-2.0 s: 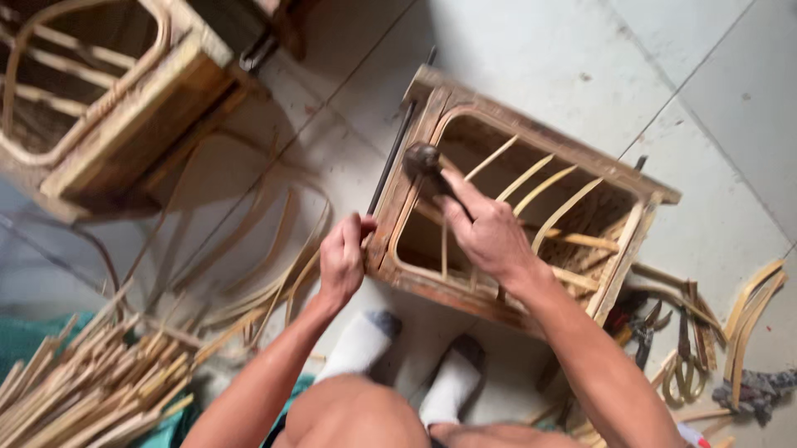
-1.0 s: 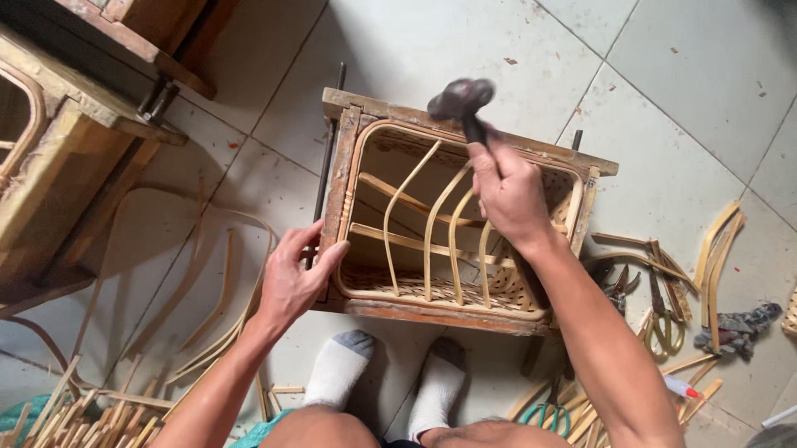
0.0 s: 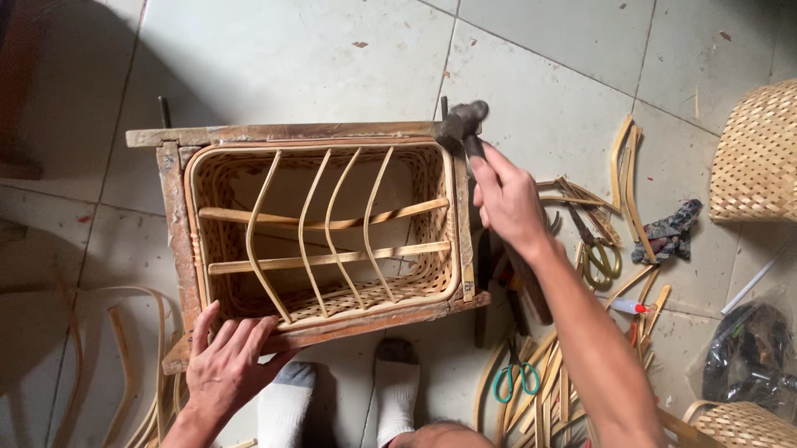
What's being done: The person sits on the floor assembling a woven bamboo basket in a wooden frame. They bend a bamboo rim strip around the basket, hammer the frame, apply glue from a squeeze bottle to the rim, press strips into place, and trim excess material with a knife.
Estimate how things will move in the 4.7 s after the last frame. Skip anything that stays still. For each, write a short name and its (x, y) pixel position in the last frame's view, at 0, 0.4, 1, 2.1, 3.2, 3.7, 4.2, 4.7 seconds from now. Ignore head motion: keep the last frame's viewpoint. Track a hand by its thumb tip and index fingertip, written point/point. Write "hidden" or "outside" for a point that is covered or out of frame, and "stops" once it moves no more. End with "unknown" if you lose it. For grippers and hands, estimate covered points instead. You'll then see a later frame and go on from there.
wooden frame with woven bamboo basket: (324, 231) (315, 233) (319, 222) (334, 217) (364, 214) (348, 214) (333, 224) (342, 224)
ball-peen hammer: (481, 168) (490, 223) (490, 334) (458, 298) (296, 323) (325, 330) (523, 305) (357, 169)
left hand: (291, 340)/(271, 311) (279, 343)/(263, 311) (255, 341)/(284, 312) (283, 334)/(264, 304) (189, 290)/(206, 276) (189, 292)/(199, 276) (209, 147)/(157, 99) (220, 171)/(133, 112)
right hand: (477, 164)/(471, 142) (485, 225)/(483, 200) (473, 351)/(477, 326) (462, 275)/(447, 291) (334, 333)/(318, 299) (359, 338)/(352, 307) (523, 321)/(519, 298) (372, 189)/(367, 190)

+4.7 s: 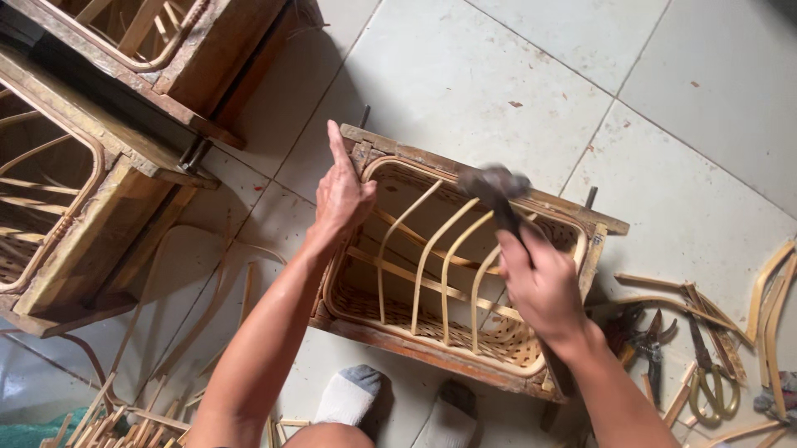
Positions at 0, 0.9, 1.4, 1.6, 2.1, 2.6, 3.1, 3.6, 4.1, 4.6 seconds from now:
wooden frame with woven bamboo basket: (453, 264) (462, 261) (455, 257) (449, 256) (424, 258) (454, 256) (463, 254) (462, 256) (470, 261) (473, 254)
ball-peen hammer: (511, 230) outside (497, 438) (492, 438) (498, 447) stops
red-handled pliers: (619, 330) (619, 330) (619, 330) (619, 330) (619, 330) (617, 328) (689, 352) (423, 215) (418, 214) (410, 253)
left hand: (365, 184)/(323, 122) (360, 145)/(342, 109) (337, 250)/(335, 210) (331, 233)/(328, 213) (316, 234)/(312, 209) (332, 232)/(326, 209) (352, 216)/(351, 195) (386, 209)/(374, 181) (382, 235)/(372, 189) (360, 278)/(353, 234)
right hand: (505, 247)/(496, 244) (551, 426)/(545, 420) (475, 440)/(474, 432) outside/(470, 439) (553, 405)/(564, 389) (585, 324)/(611, 334) (672, 362)/(649, 341) (451, 249)/(448, 247) (453, 245)/(469, 250) (444, 291)/(443, 282)

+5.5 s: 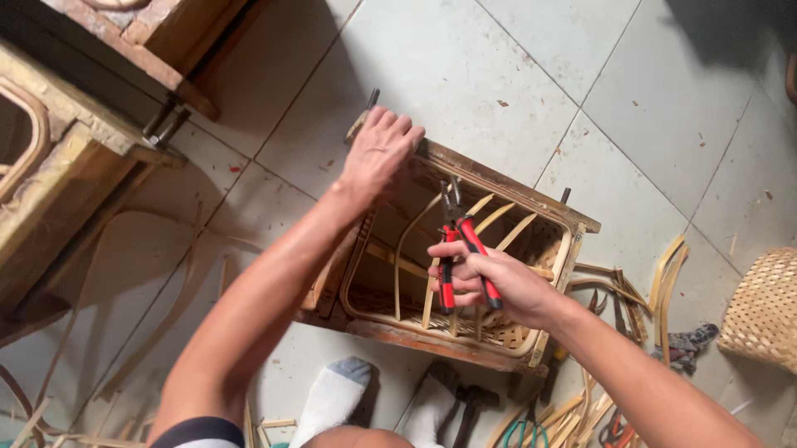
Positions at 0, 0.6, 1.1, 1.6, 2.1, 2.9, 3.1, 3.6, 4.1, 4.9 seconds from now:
wooden frame with woven bamboo basket: (451, 255) (452, 303) (438, 304) (435, 300) (430, 289) (402, 273) (372, 258) (363, 255) (385, 269) (440, 289)
red-handled pliers: (460, 243) (427, 279) (451, 301) (506, 286) (594, 374) (526, 422) (504, 425) (507, 415) stops
glue bottle with red cap: (636, 403) (636, 403) (636, 403) (636, 403) (636, 403) (636, 403) (636, 403) (636, 403) (620, 397) (574, 289)
left hand: (402, 151)/(415, 127) (388, 229)/(381, 207) (384, 229)/(373, 204) (394, 227)/(377, 203) (350, 347)/(384, 333) (314, 396)/(360, 364) (298, 381)/(320, 354) (295, 378)/(311, 347) (316, 382)/(337, 347) (355, 210)/(352, 169)
right hand: (464, 269)/(438, 252) (422, 314)/(410, 311) (447, 342)/(424, 319) (497, 311)/(476, 302) (572, 385)/(566, 377) (492, 432)/(497, 429) (476, 426)/(479, 442) (606, 407)/(614, 422) (614, 375)/(620, 387) (544, 298)/(561, 269)

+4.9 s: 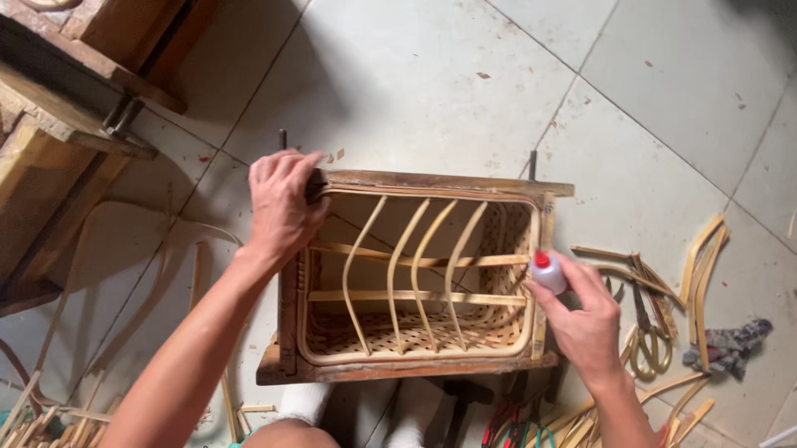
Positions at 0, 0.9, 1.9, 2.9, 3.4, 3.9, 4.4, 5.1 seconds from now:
wooden frame with woven bamboo basket: (417, 276) (417, 272) (414, 275) (412, 280) (413, 284) (414, 286) (408, 292) (397, 294)
glue bottle with red cap: (548, 271) (397, 194) (412, 196) (452, 202) (484, 204) (512, 208) (528, 210) (566, 216)
left hand: (324, 195)/(315, 151) (347, 200)/(330, 156) (345, 197)/(331, 157) (343, 200)/(329, 158) (336, 201)/(326, 162) (335, 202)/(325, 162) (328, 201)/(321, 164) (316, 202)/(307, 172)
right hand: (531, 286)/(551, 252) (422, 223)/(427, 185) (437, 223)/(439, 185) (473, 222)/(476, 194) (499, 226)/(504, 195) (523, 230)/(530, 199) (538, 226)/(542, 201) (561, 228)/(572, 204)

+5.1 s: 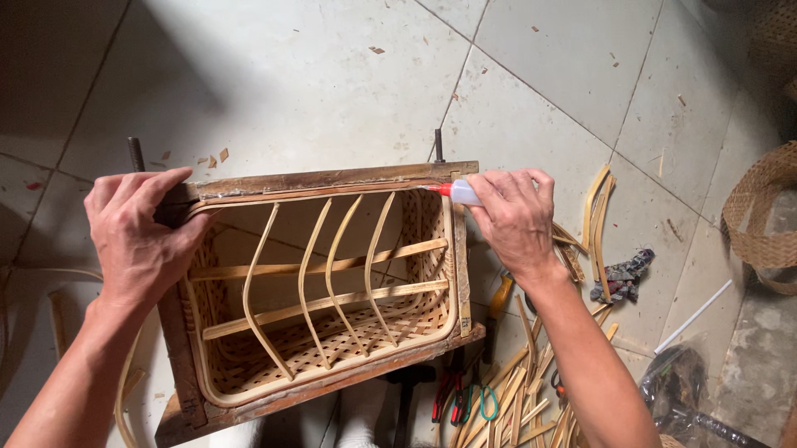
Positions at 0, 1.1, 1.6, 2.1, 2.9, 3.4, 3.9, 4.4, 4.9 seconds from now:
wooden frame with woven bamboo basket: (319, 294) (304, 285) (307, 282) (305, 278) (318, 287) (318, 287) (310, 273) stops
glue bottle with red cap: (463, 192) (463, 265) (465, 287) (461, 293) (415, 342) (452, 336) (460, 320) (460, 335) (462, 373)
left hand: (203, 212)/(183, 180) (189, 210)/(166, 181) (181, 208)/(163, 181) (187, 206)/(166, 178) (422, 319)/(436, 313) (384, 348)/(391, 315) (262, 413)/(252, 365) (267, 421)/(264, 359) (260, 400)/(264, 356)
right hand: (466, 200)/(471, 176) (468, 263)/(456, 271) (469, 287)/(457, 294) (468, 292)/(457, 306) (407, 359)/(414, 336) (444, 344)/(441, 336) (461, 320)/(452, 325) (463, 334)/(452, 343) (461, 375)/(453, 373)

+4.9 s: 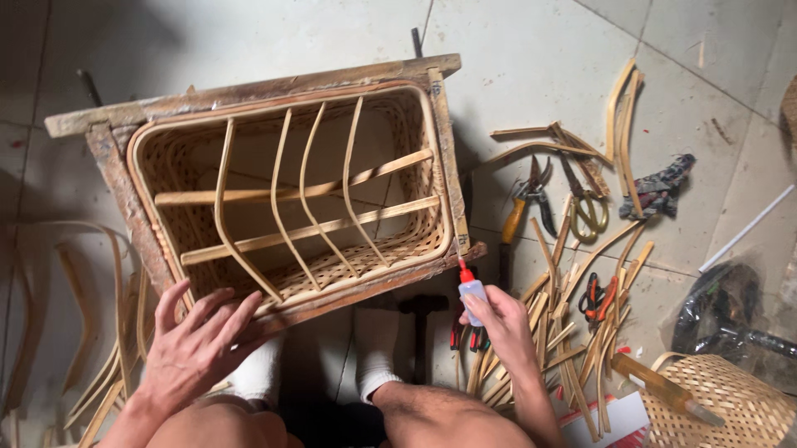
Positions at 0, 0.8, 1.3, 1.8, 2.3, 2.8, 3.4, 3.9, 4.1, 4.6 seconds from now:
wooden frame with woven bamboo basket: (289, 202) (294, 161) (304, 158) (306, 154) (309, 152) (309, 150) (311, 148) (308, 147) (302, 146) (295, 143)
glue bottle with red cap: (472, 296) (442, 265) (422, 269) (410, 265) (383, 266) (359, 268) (326, 264) (298, 262) (293, 263) (269, 262)
left hand: (262, 331)/(256, 287) (178, 270)/(121, 219) (170, 266)/(138, 211) (176, 262)/(146, 210) (182, 260)/(150, 207) (187, 255)/(153, 206) (175, 239)/(162, 205) (156, 227)/(167, 213) stops
right hand: (469, 297)/(464, 297) (449, 279)/(445, 248) (429, 281)/(427, 251) (421, 278)/(413, 245) (398, 281)/(385, 247) (367, 281)/(361, 249) (336, 276)/(325, 244) (308, 274)/(298, 243) (303, 276)/(290, 243) (278, 274)/(269, 246)

